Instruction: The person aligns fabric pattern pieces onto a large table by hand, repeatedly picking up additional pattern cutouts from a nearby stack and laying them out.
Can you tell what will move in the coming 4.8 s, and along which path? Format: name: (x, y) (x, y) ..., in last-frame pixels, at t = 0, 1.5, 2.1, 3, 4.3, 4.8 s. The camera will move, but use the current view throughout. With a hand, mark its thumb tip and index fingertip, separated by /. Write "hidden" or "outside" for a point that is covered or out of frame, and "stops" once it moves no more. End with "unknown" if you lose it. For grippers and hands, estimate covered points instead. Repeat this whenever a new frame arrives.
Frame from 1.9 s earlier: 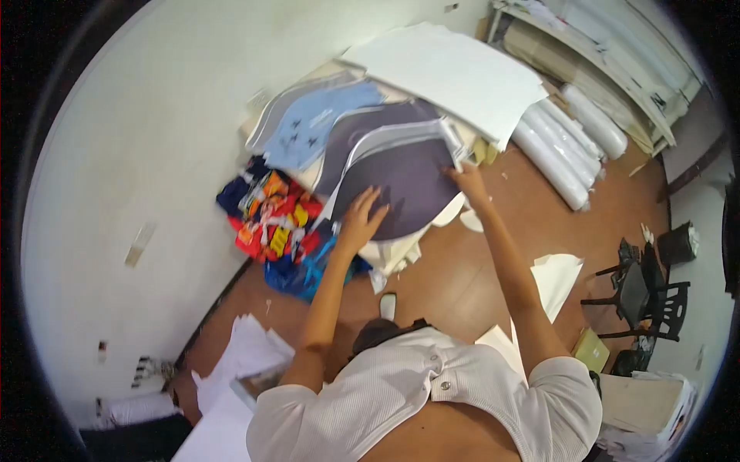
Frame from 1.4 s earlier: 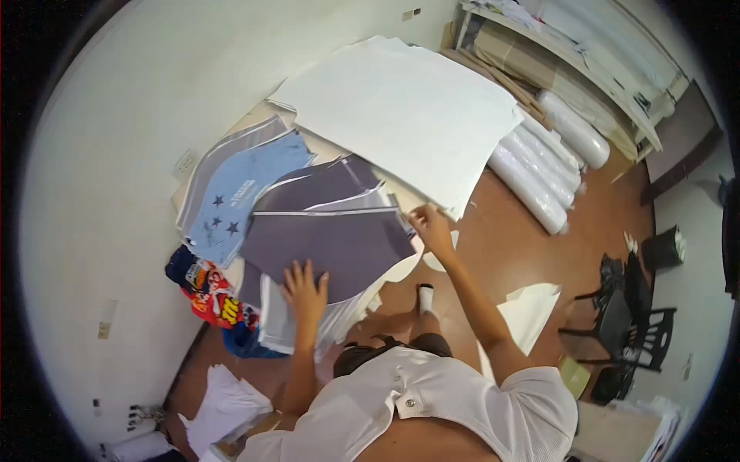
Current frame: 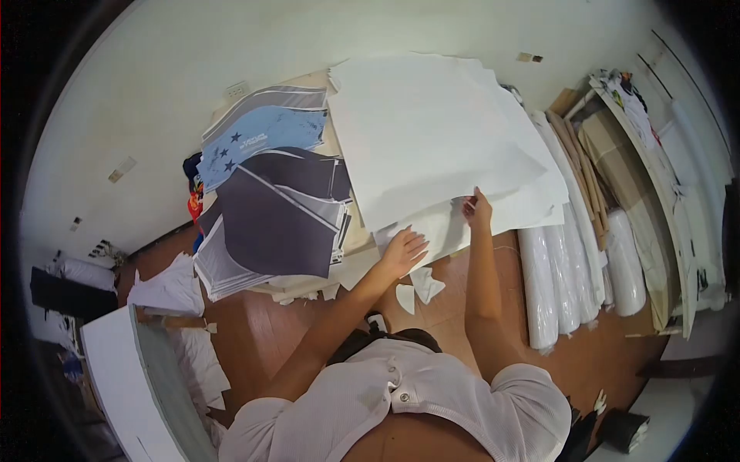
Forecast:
large white shirt pattern sheet: (428, 139) (181, 285) (172, 395) (143, 391) (128, 386) (136, 389)
left hand: (411, 228)/(418, 233) (88, 399)/(91, 396) outside (118, 444)/(121, 445) (131, 429)/(130, 434) unknown
right hand: (478, 187)/(471, 193) (246, 336)/(251, 313) (130, 366)/(129, 353) (104, 371)/(104, 366) (112, 372)/(115, 370) (112, 372)/(114, 371)

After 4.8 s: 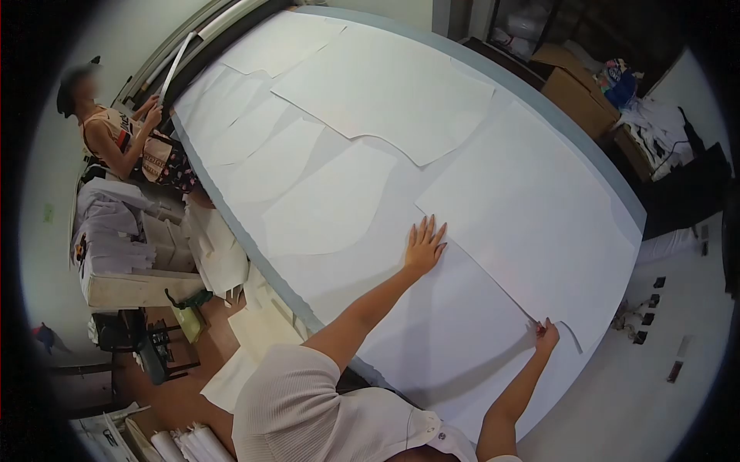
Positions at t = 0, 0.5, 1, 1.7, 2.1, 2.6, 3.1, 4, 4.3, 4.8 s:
large white shirt pattern sheet: (526, 216) (530, 211) (527, 216) (517, 220) (519, 218) (515, 210) (515, 198) (526, 204) (527, 196) (539, 227)
right hand: (552, 320)/(547, 326) (551, 324)/(545, 332) (549, 326)/(540, 333) (549, 326)/(540, 331) (547, 323)/(538, 330) (548, 316)/(542, 326) (532, 289)/(552, 284) unknown

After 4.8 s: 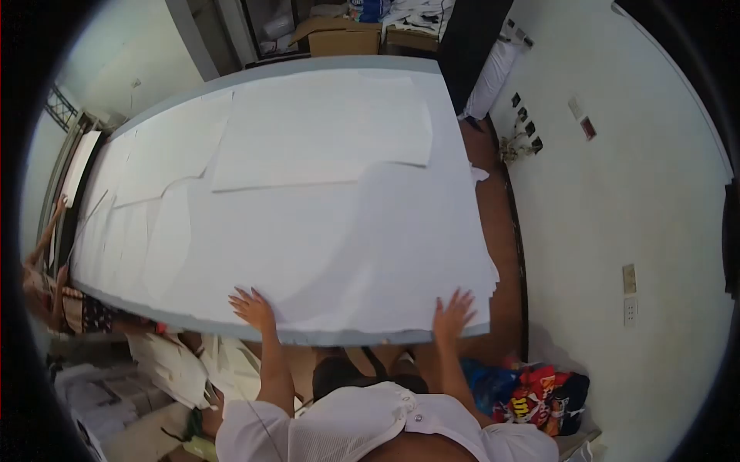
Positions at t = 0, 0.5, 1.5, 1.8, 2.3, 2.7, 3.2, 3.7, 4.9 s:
left hand: (254, 291)/(236, 288) (492, 310)/(497, 293) (483, 321)/(473, 312) (507, 320)/(500, 334) (503, 317)/(506, 344) unknown
right hand: (440, 300)/(461, 289) (476, 357)/(486, 340) (517, 153)/(513, 144) (483, 112)/(479, 103) (464, 105)/(457, 94) (465, 101)/(459, 90) (433, 94)/(428, 96) (417, 92)/(418, 98) (408, 91)/(411, 94)

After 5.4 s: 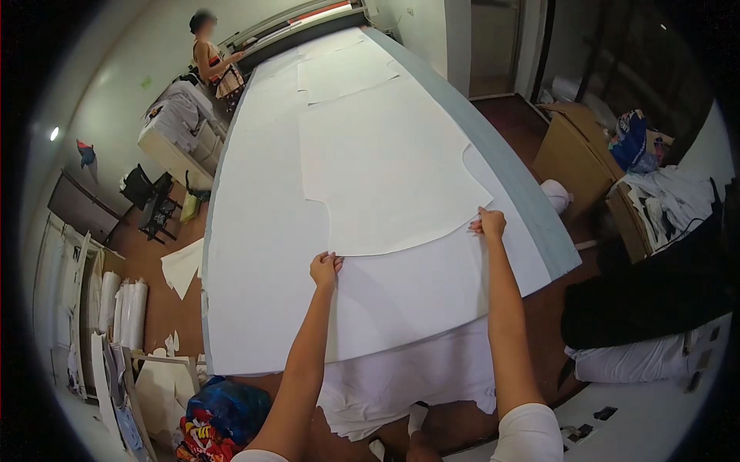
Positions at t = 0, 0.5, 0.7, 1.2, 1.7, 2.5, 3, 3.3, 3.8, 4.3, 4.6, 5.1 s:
large white shirt pattern sheet: (387, 167) (386, 163) (386, 163) (381, 146) stops
left hand: (332, 254)/(331, 252) (331, 246)/(333, 251) (331, 242)/(334, 248) (291, 287)/(291, 280) outside/(268, 459) outside (100, 409)/(99, 406) (71, 355)/(66, 345) (74, 401)/(72, 393) (90, 415)/(88, 422) (166, 415)/(168, 421) (141, 314)/(149, 319)
right hand: (481, 211)/(478, 218) (475, 205)/(474, 210) (474, 204)/(473, 210) (510, 251)/(513, 241) (424, 379)/(423, 379) (207, 394)/(210, 391) (117, 301)/(120, 300) (73, 327)/(71, 320) (82, 318)/(82, 312) (113, 323)/(111, 318) (126, 335)/(126, 330) (127, 354)/(127, 358)

